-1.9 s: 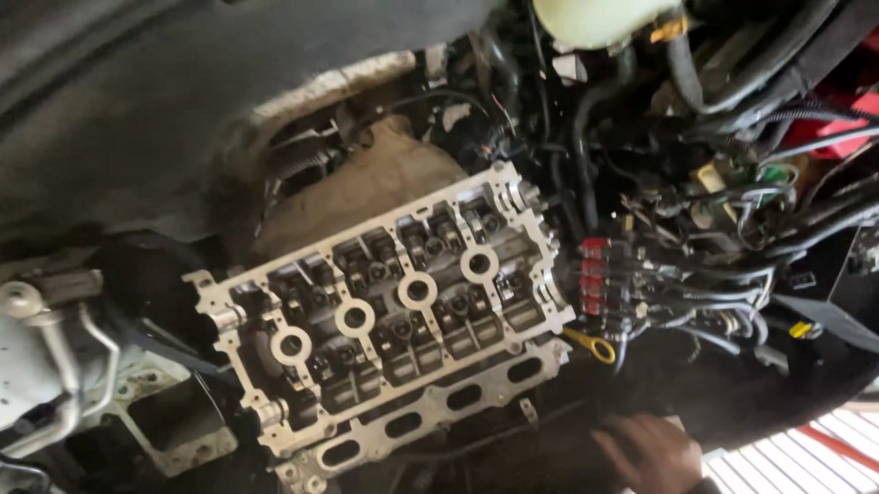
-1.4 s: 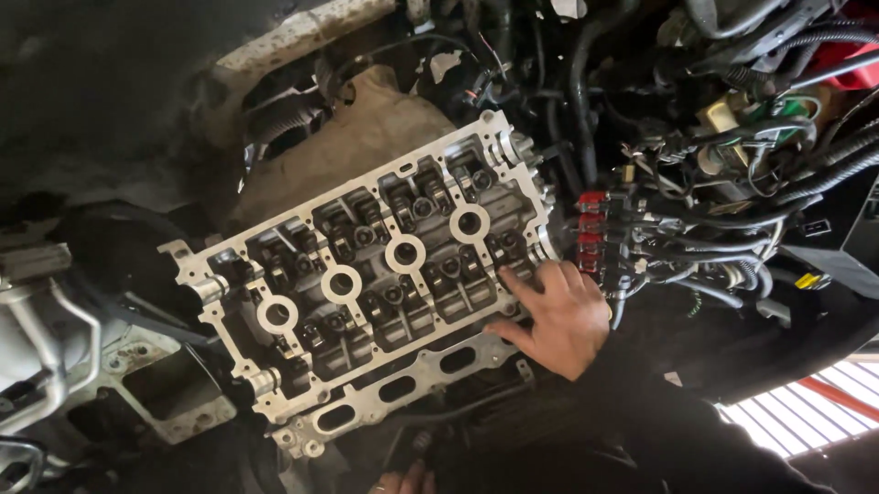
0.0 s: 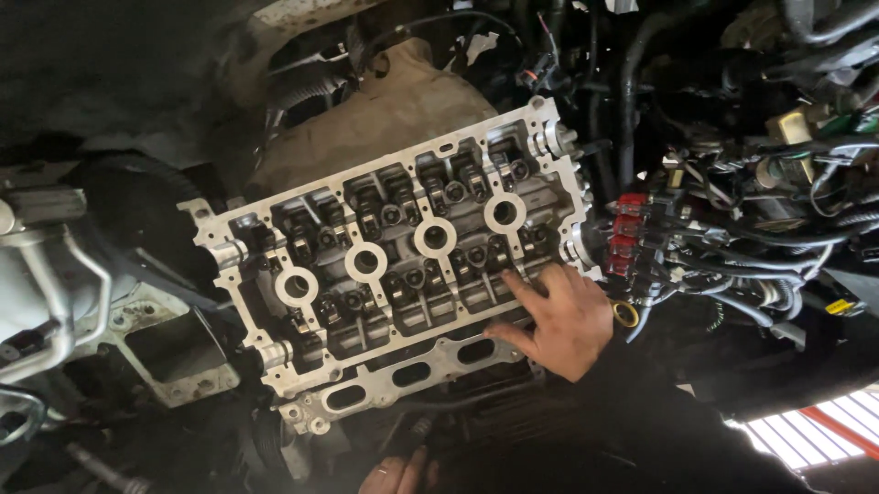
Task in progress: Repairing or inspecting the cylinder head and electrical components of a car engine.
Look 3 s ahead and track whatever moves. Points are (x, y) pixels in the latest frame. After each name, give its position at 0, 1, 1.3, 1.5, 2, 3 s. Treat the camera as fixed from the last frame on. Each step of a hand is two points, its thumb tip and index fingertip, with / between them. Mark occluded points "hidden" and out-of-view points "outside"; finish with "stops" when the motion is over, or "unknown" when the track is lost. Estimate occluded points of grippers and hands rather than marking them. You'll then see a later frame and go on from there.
left hand: (427, 462)/(418, 449) (435, 456)/(423, 445) (436, 460)/(423, 447) (438, 462)/(423, 449) (438, 468)/(423, 454) (443, 472)/(427, 455)
right hand: (489, 341)/(507, 276) (423, 368)/(433, 295) (418, 373)/(427, 300) (399, 384)/(404, 311) (373, 399)/(375, 330) (321, 430)/(313, 347)

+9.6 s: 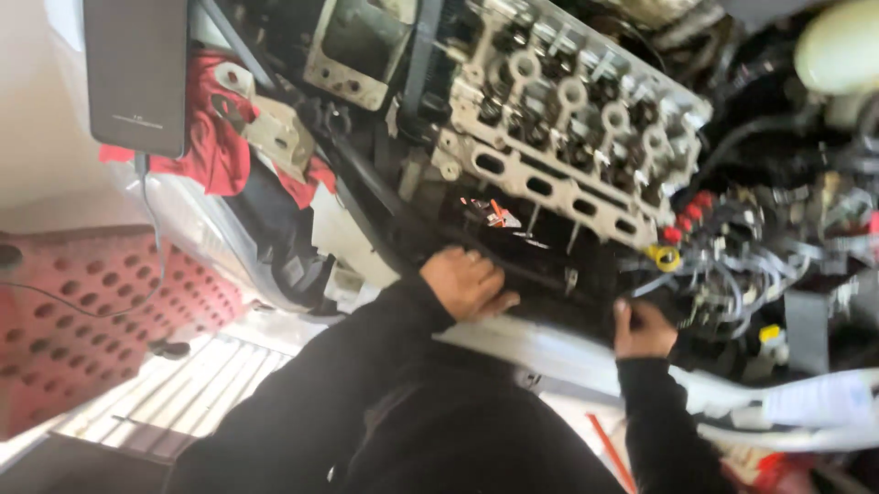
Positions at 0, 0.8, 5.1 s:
right hand: (622, 301)/(630, 303) (481, 233)/(491, 213) (520, 39)/(510, 35)

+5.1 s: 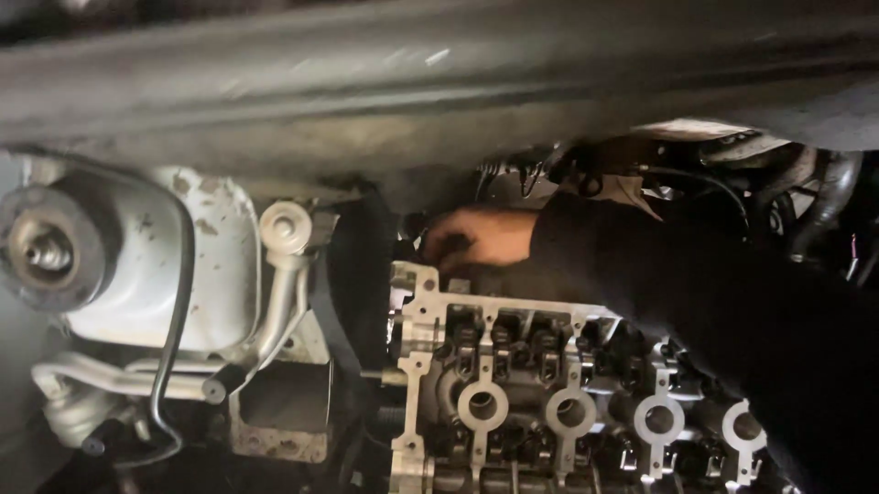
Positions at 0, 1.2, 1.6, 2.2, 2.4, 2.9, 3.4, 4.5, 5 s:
curved grey metal bracket: hidden hidden outside outside outside outside hidden (409, 205) (401, 214)
right hand: (446, 270)/(432, 261) (430, 282)/(418, 276) (422, 256)/(418, 249) (416, 239)/(413, 230) (414, 240)/(409, 231) (410, 248)/(408, 243) (402, 219)/(396, 209) (414, 186)/(394, 173) (413, 216)/(381, 201)

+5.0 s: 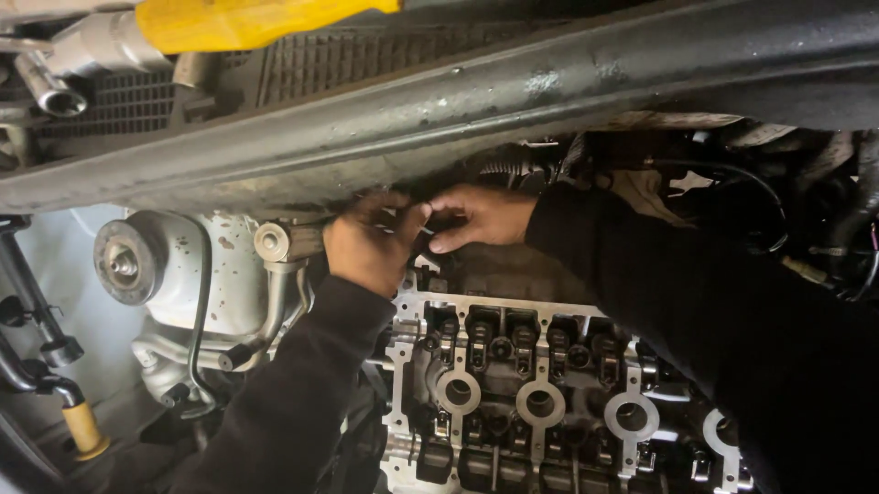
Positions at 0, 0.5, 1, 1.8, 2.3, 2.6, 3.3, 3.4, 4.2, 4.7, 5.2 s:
curved grey metal bracket: (424, 250) (432, 252) (423, 267) (426, 277) (426, 282) (410, 280) (432, 281) (426, 280) (412, 282) (414, 274) (426, 234)
left hand: (420, 211)/(402, 204) (430, 233)/(417, 229) (428, 240)/(407, 232) (429, 278)/(434, 272) (422, 286)/(427, 273) (416, 284)/(420, 279) (443, 278)/(453, 252) (438, 275)/(450, 253) (434, 270)/(454, 248) (432, 256)/(442, 243) (439, 219)/(436, 212)
right hand: (433, 252)/(411, 234) (436, 266)/(427, 256) (433, 276)/(413, 250) (433, 281)/(430, 262) (444, 301)/(417, 266) (429, 296)/(412, 252) (454, 280)/(429, 263) (451, 281)/(428, 257) (443, 277)/(429, 260) (451, 273)/(435, 267) (446, 259)/(431, 247)

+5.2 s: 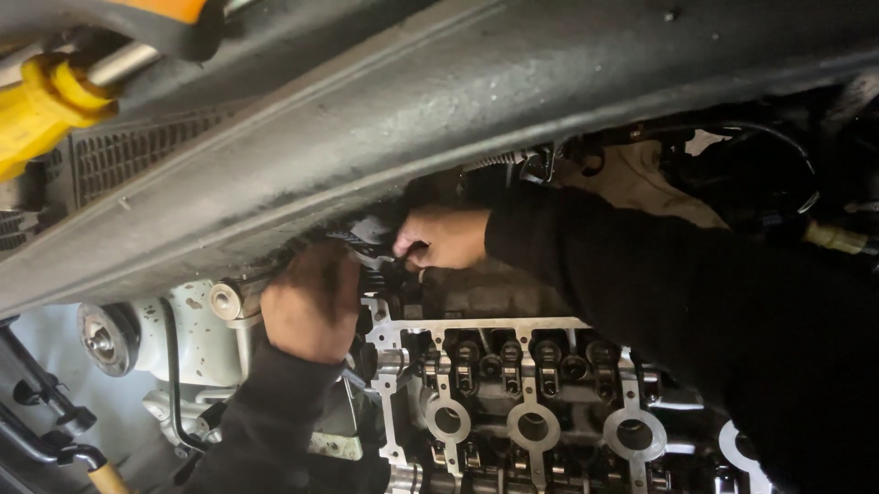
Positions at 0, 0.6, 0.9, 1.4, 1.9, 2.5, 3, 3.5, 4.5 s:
curved grey metal bracket: (371, 257) (361, 265) (367, 254) (371, 253) (363, 255) (363, 254) (361, 268) (368, 307) (313, 357)
left hand: (348, 258)/(346, 249) (337, 270)/(333, 253) (346, 274)/(338, 262) (390, 280)/(392, 273) (394, 278)/(396, 270) (400, 276)/(402, 267) (397, 290)/(400, 279) (345, 352)/(330, 348) (257, 448)/(272, 422)
right hand: (415, 264)/(400, 255) (401, 267)/(400, 245) (398, 253)/(403, 239) (383, 274)/(401, 254) (388, 292)/(417, 269) (404, 299)/(399, 282) (399, 295)/(389, 278) (367, 259)/(369, 259) (350, 382)/(328, 335)

